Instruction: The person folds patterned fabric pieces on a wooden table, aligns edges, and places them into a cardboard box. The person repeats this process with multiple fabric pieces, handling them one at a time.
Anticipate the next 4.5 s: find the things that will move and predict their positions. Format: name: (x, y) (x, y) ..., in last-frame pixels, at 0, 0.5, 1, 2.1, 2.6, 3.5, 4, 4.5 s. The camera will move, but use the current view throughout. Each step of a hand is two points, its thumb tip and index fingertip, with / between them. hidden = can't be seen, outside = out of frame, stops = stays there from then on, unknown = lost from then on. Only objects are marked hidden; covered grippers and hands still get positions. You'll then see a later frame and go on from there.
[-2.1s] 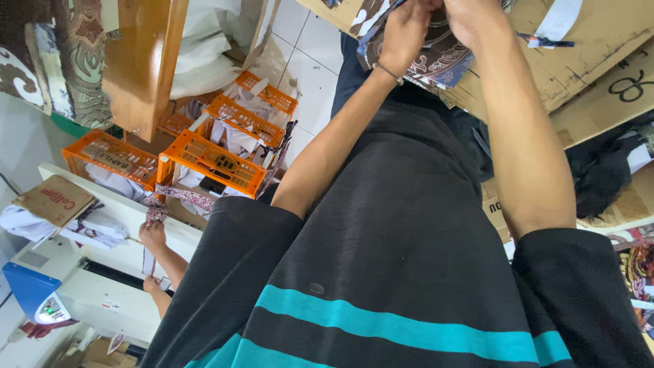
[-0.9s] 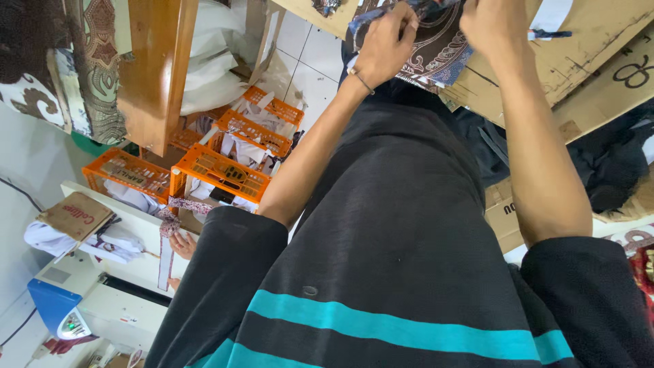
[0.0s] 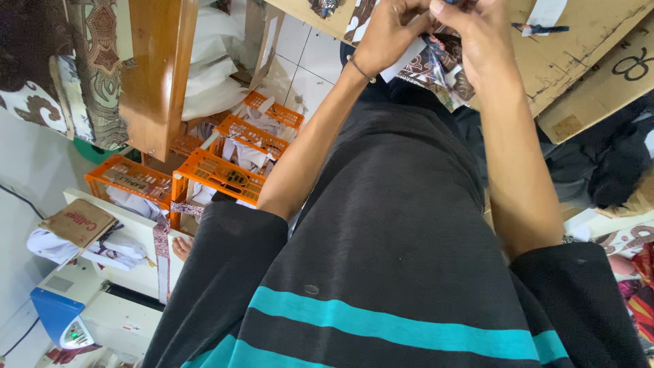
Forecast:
large tied fabric bundle with white labels: (437, 51) (438, 57) (431, 73) (390, 42) (381, 3) outside outside outside
left hand: (434, 16)/(437, 17) (430, 23)/(433, 14) (415, 50)/(417, 27) (385, 33)/(375, 25) outside outside outside outside
right hand: (438, 9)/(444, 7) (455, 7)/(443, 11) (425, 51)/(427, 7) (405, 25)/(403, 16) outside outside outside outside

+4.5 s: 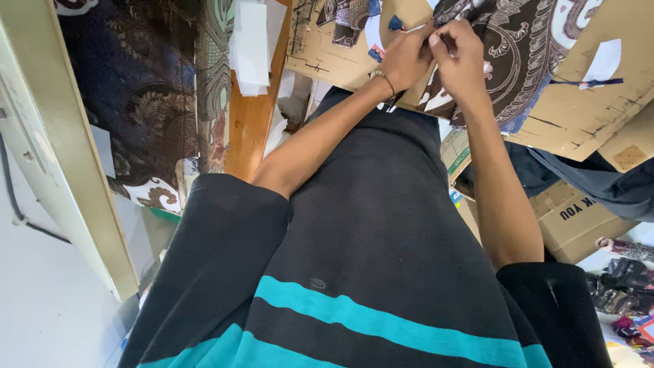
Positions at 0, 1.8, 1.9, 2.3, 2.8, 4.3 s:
large tied fabric bundle with white labels: (434, 36) (471, 51) (480, 48) (494, 55) (479, 67) (525, 60)
left hand: (433, 46)/(434, 33) (450, 58)/(444, 60) (463, 57)/(456, 58) (493, 48)/(489, 48) (485, 55)/(485, 57) (514, 65)/(542, 52)
right hand: (431, 39)/(435, 41) (516, 39)/(517, 30) (516, 40)/(522, 31) (499, 64)/(500, 55) (498, 57)/(509, 56) (513, 70)/(529, 34)

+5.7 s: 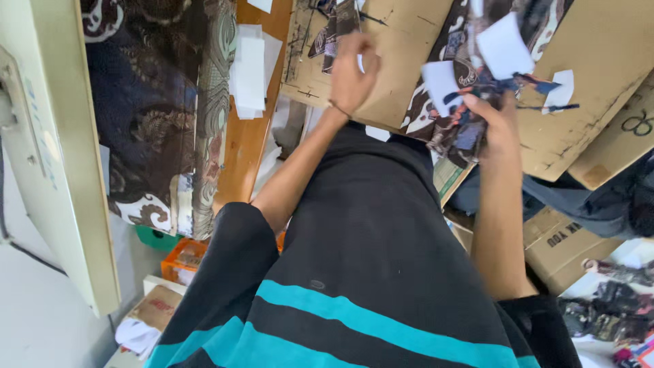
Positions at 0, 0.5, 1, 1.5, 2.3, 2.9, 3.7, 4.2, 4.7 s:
brown paisley fabric stack: (465, 51) (465, 51) (465, 51) (465, 51) (465, 51) (465, 51) (444, 104) (403, 109) (392, 100)
large tied fabric bundle with white labels: (480, 92) (490, 92) (519, 95) (425, 102) (275, 70) (247, 72) stops
small tied fabric bundle with white label: (339, 26) (320, 10) (351, 49) (299, 85) (299, 85) (299, 85) hidden hidden (318, 69)
left hand: (379, 58)/(370, 47) (342, 38)/(325, 17) (364, 79)/(345, 56) (378, 103)/(372, 100) (287, 37)/(278, 40) (350, 101)/(337, 72) unknown
right hand: (467, 101)/(476, 84) (484, 110)/(500, 84) (513, 115)/(525, 92) (410, 125)/(441, 86) (375, 131)/(385, 111) (419, 94)/(434, 81) (466, 128)/(482, 128) (433, 124)/(443, 128) (385, 112)/(389, 110)

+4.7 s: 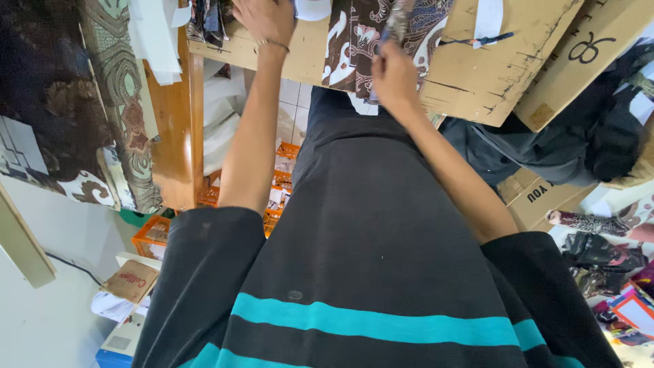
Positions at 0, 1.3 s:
brown paisley fabric stack: (380, 41) (396, 37)
small tied fabric bundle with white label: (296, 8) (270, 14)
left hand: outside (377, 24)/(368, 30)
right hand: (378, 56)/(383, 55) (367, 67)/(386, 36)

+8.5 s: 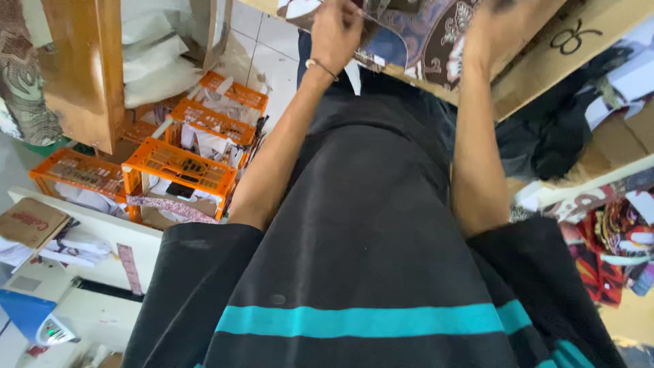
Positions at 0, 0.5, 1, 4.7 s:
brown paisley fabric stack: (409, 31) (430, 33) (389, 25) (425, 21)
blue tie strip with white label: hidden hidden (488, 17) (482, 65)
left hand: (359, 13)/(354, 6) (406, 11)/outside outside outside
right hand: (489, 8)/(521, 7) (484, 52)/(485, 58) (339, 13)/(346, 1) (469, 54)/(479, 48)

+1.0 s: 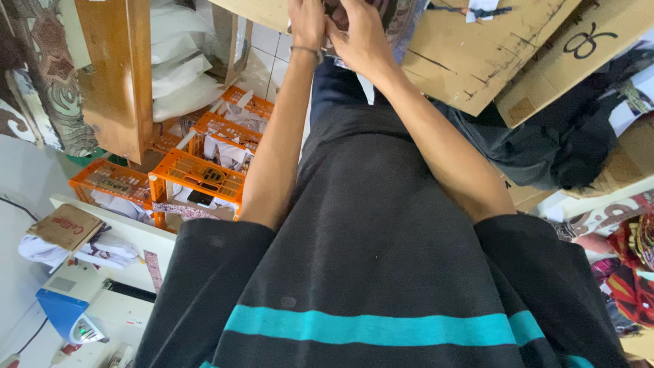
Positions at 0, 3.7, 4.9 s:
brown paisley fabric stack: (383, 26) (420, 20) (429, 37)
blue tie strip with white label: (478, 10) (477, 58) (472, 23)
left hand: outside outside (440, 14)/(443, 24)
right hand: (331, 17)/(337, 6) (464, 49)/(474, 42) (448, 7)/(455, 0)

